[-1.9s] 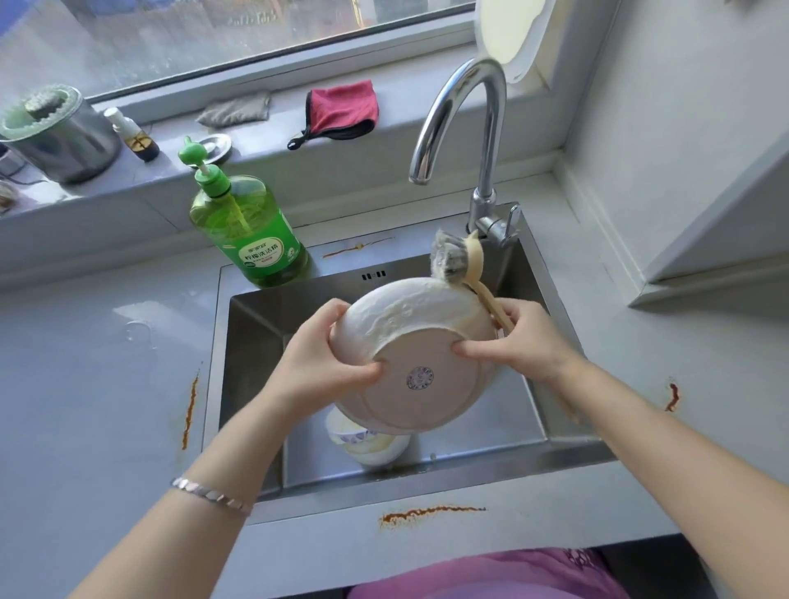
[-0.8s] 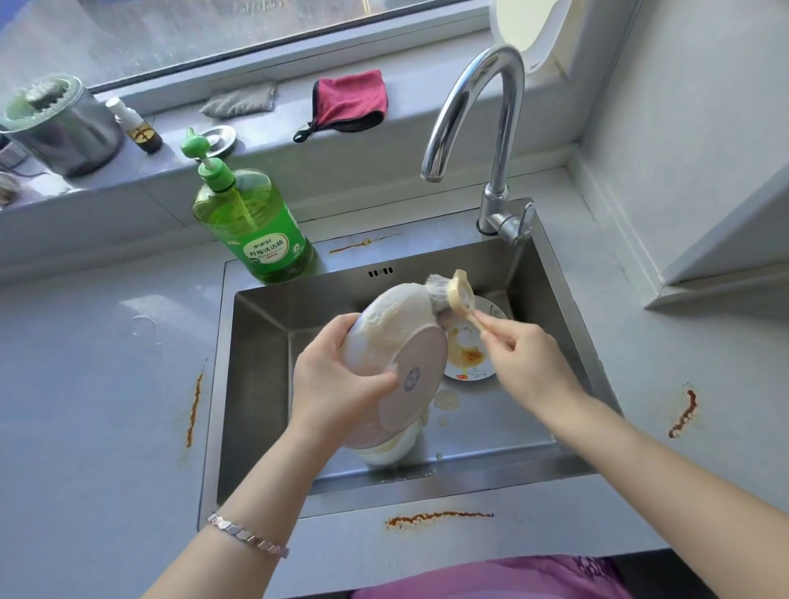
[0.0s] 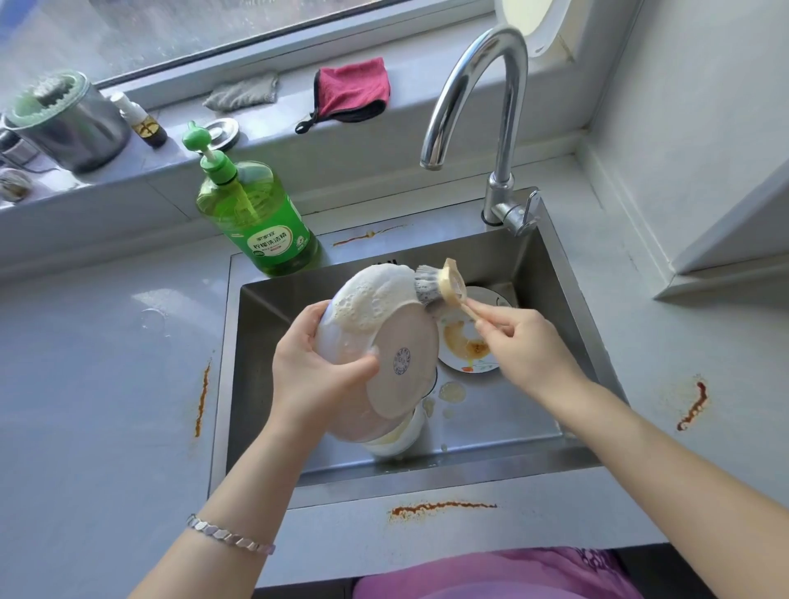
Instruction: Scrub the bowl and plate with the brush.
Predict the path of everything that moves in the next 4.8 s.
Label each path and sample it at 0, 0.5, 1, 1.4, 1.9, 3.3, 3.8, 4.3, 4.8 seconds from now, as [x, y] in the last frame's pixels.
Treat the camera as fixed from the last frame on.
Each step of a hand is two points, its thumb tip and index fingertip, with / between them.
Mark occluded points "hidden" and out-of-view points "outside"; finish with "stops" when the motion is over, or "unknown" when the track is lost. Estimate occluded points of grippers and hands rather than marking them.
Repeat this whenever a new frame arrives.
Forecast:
white floral plate: [380, 352] [347, 291] [327, 276] [345, 308] [369, 345] [385, 382] [372, 377] [344, 351] [389, 368]
long-handled dish brush: [449, 287] [434, 337] [423, 322] [447, 326] [427, 341] [416, 327] [431, 310] [393, 367] [486, 334]
left hand: [379, 354]/[358, 312] [341, 286]/[298, 261] [326, 263]/[272, 244] [336, 289]/[290, 273] [364, 328]/[327, 296] [390, 366]/[366, 323] [371, 366]/[355, 318] [343, 336]/[301, 302] [397, 373]/[376, 324]
right hand: [473, 317]/[451, 293] [453, 372]/[442, 348] [446, 363]/[433, 331] [469, 358]/[451, 328] [468, 374]/[441, 343] [454, 364]/[425, 333] [466, 341]/[440, 314] [431, 407]/[403, 376] [500, 364]/[496, 341]

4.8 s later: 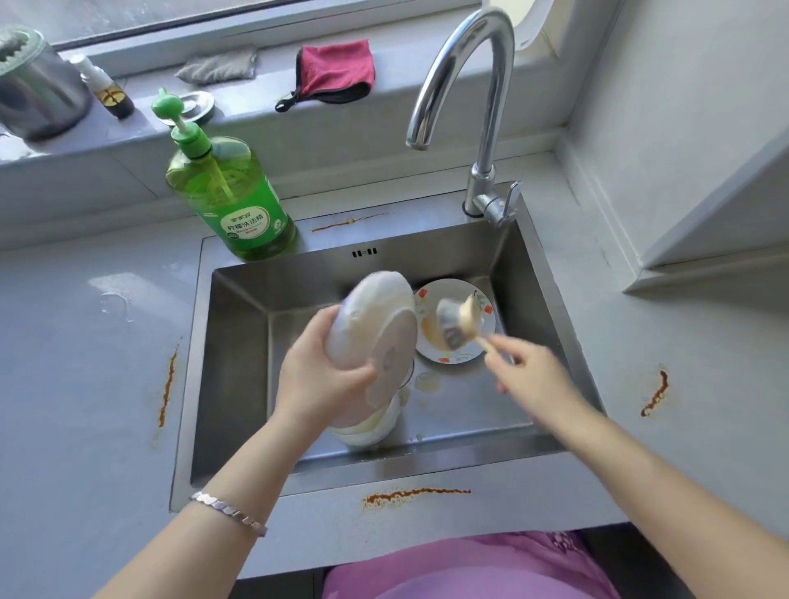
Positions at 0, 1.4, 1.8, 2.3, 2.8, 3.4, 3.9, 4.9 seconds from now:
white floral plate: [372, 346] [470, 364] [474, 372] [479, 372] [481, 379] stops
white floral plate: [451, 321] [451, 321] [451, 321] [451, 321] [451, 321] [450, 310] [435, 285] [379, 382]
long-handled dish brush: [467, 320] [555, 298] [543, 292] [498, 297] [488, 297] [492, 300] [490, 305] [416, 342]
left hand: [378, 356]/[358, 306] [413, 395]/[414, 351] [422, 395]/[424, 360] [427, 390]/[433, 363] [430, 289]/[416, 279] [433, 295]/[430, 293] [412, 265]/[421, 258] [340, 419]/[323, 347]
right hand: [481, 349]/[477, 328] [558, 323]/[554, 319] [570, 318]/[553, 306] [520, 323]/[505, 315] [504, 322]/[492, 312] [506, 328]/[497, 315] [506, 333]/[493, 321] [459, 351]/[421, 345]

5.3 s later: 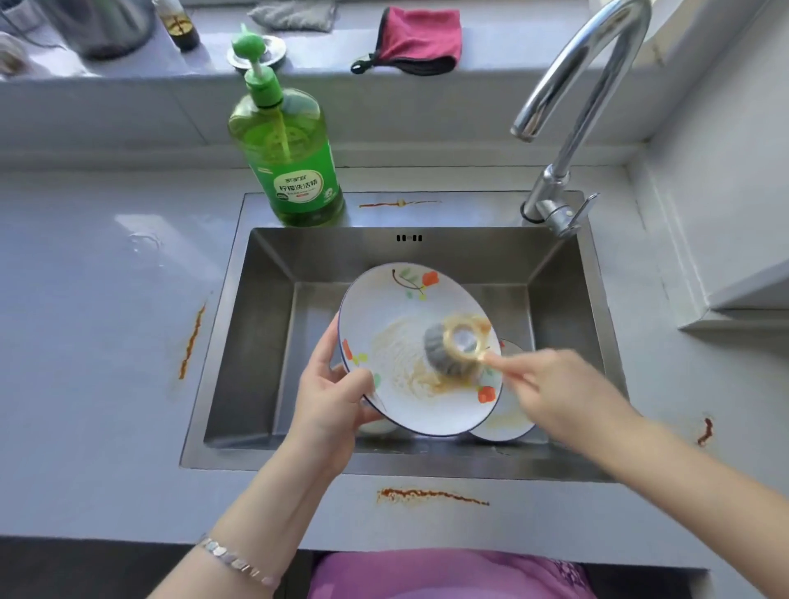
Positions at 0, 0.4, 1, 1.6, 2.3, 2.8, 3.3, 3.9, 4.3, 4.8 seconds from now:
white floral plate: [419, 350] [406, 341] [419, 367] [417, 382] [378, 363] [387, 371] [388, 356] [374, 351] [375, 355] [390, 387]
long-handled dish brush: [462, 342] [417, 372] [413, 314] [405, 329] [436, 385] [452, 352] [415, 383] [401, 399] [402, 395] [455, 362]
left hand: [373, 386]/[367, 309] [366, 375]/[360, 309] [373, 396]/[370, 306] [364, 409]/[378, 323] [332, 388]/[329, 308] [344, 399]/[339, 312] [346, 385]/[335, 305] [317, 376]/[312, 308] [317, 377]/[313, 304] [324, 403]/[331, 323]
right hand: [506, 365]/[469, 351] [460, 401]/[427, 385] [447, 345]/[421, 323] [450, 356]/[414, 329] [481, 398]/[442, 377] [494, 369]/[458, 344] [461, 406]/[425, 387] [449, 426]/[412, 408] [443, 421]/[414, 408] [497, 369]/[467, 358]

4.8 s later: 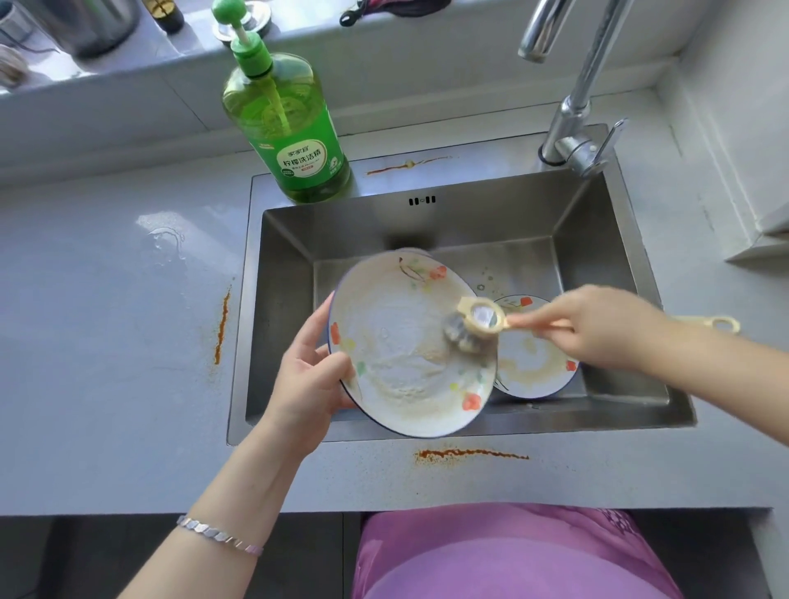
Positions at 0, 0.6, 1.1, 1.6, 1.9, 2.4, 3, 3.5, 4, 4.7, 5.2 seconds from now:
white floral plate: [413, 343] [420, 327] [467, 328] [481, 292] [441, 312] [435, 328] [424, 296] [468, 291] [445, 332] [409, 336] [412, 327]
long-handled dish brush: [481, 317] [545, 278] [562, 266] [564, 226] [511, 253] [446, 269] [498, 235] [577, 231] [516, 244] [432, 270] [479, 253]
left hand: [352, 370]/[350, 291] [364, 358]/[359, 299] [424, 340]/[393, 286] [451, 321]/[458, 278] [444, 322]/[431, 266] [434, 335]/[423, 282] [423, 304]/[387, 257] [445, 324]/[407, 257] [444, 325]/[423, 283] [420, 330]/[400, 282] [420, 326]/[404, 284]
right hand: [526, 320]/[493, 313] [510, 327]/[516, 329] [529, 331]/[536, 329] [548, 241]/[533, 253] [547, 288]/[524, 255] [503, 308]/[471, 279] [521, 290]/[511, 248] [525, 312]/[538, 254] [555, 278]/[537, 240] [470, 322]/[437, 285] [508, 291]/[485, 261]

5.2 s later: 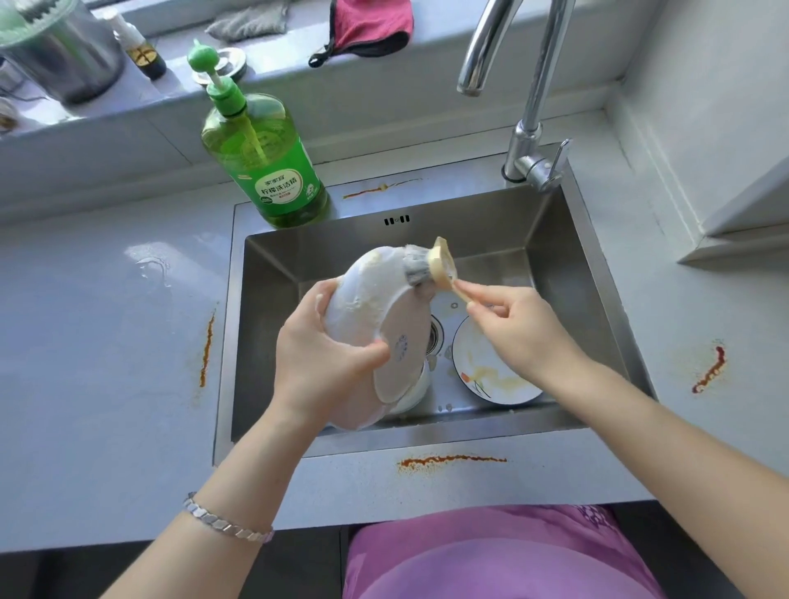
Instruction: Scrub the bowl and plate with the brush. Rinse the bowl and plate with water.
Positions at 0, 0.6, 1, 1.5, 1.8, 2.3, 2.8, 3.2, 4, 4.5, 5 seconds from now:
white floral plate: [376, 336] [380, 314] [370, 315] [357, 300] [319, 275] [327, 285] [338, 296] [361, 310] [380, 340] [385, 321] [400, 273]
long-handled dish brush: [439, 266] [455, 258] [441, 260] [452, 260] [406, 315] [425, 307] [440, 302] [414, 313] [408, 306] [458, 313] [521, 173]
left hand: [386, 335]/[365, 297] [386, 314]/[359, 277] [374, 316]/[346, 276] [346, 294]/[312, 256] [311, 261]/[262, 242] [314, 274]/[262, 255] [321, 284]/[276, 268] [362, 302]/[315, 263] [375, 335]/[349, 287] [379, 311]/[349, 266] [398, 261]/[368, 218]
right hand: [467, 299]/[445, 272] [477, 291]/[459, 263] [469, 300]/[452, 268] [482, 293]/[466, 269] [435, 357]/[410, 328] [449, 350]/[430, 316] [468, 343]/[445, 310] [453, 350]/[422, 327] [444, 352]/[413, 325] [485, 352]/[459, 326] [563, 163]/[560, 137]

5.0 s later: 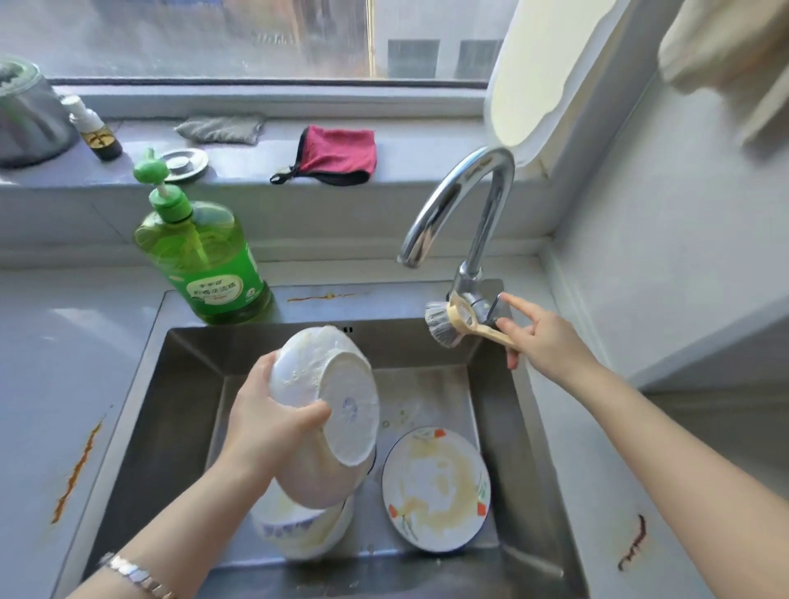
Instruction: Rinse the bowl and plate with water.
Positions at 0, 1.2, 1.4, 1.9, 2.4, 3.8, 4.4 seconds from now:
white floral plate: [324, 416] [322, 407] [297, 429] [265, 448] [263, 455] [256, 450] [267, 460]
long-handled dish brush: [460, 316] [432, 332] [392, 349] [374, 343] [387, 343] [376, 335] [376, 365]
left hand: [324, 404]/[299, 349] [320, 394]/[298, 347] [297, 414]/[273, 368] [268, 433]/[240, 385] [267, 439]/[239, 392] [261, 432]/[233, 389] [269, 440]/[243, 396]
right hand: [498, 317]/[496, 289] [442, 364]/[439, 332] [402, 384]/[393, 375] [365, 368]/[373, 324] [366, 333]/[374, 348] [348, 351]/[359, 344] [371, 392]/[378, 348]

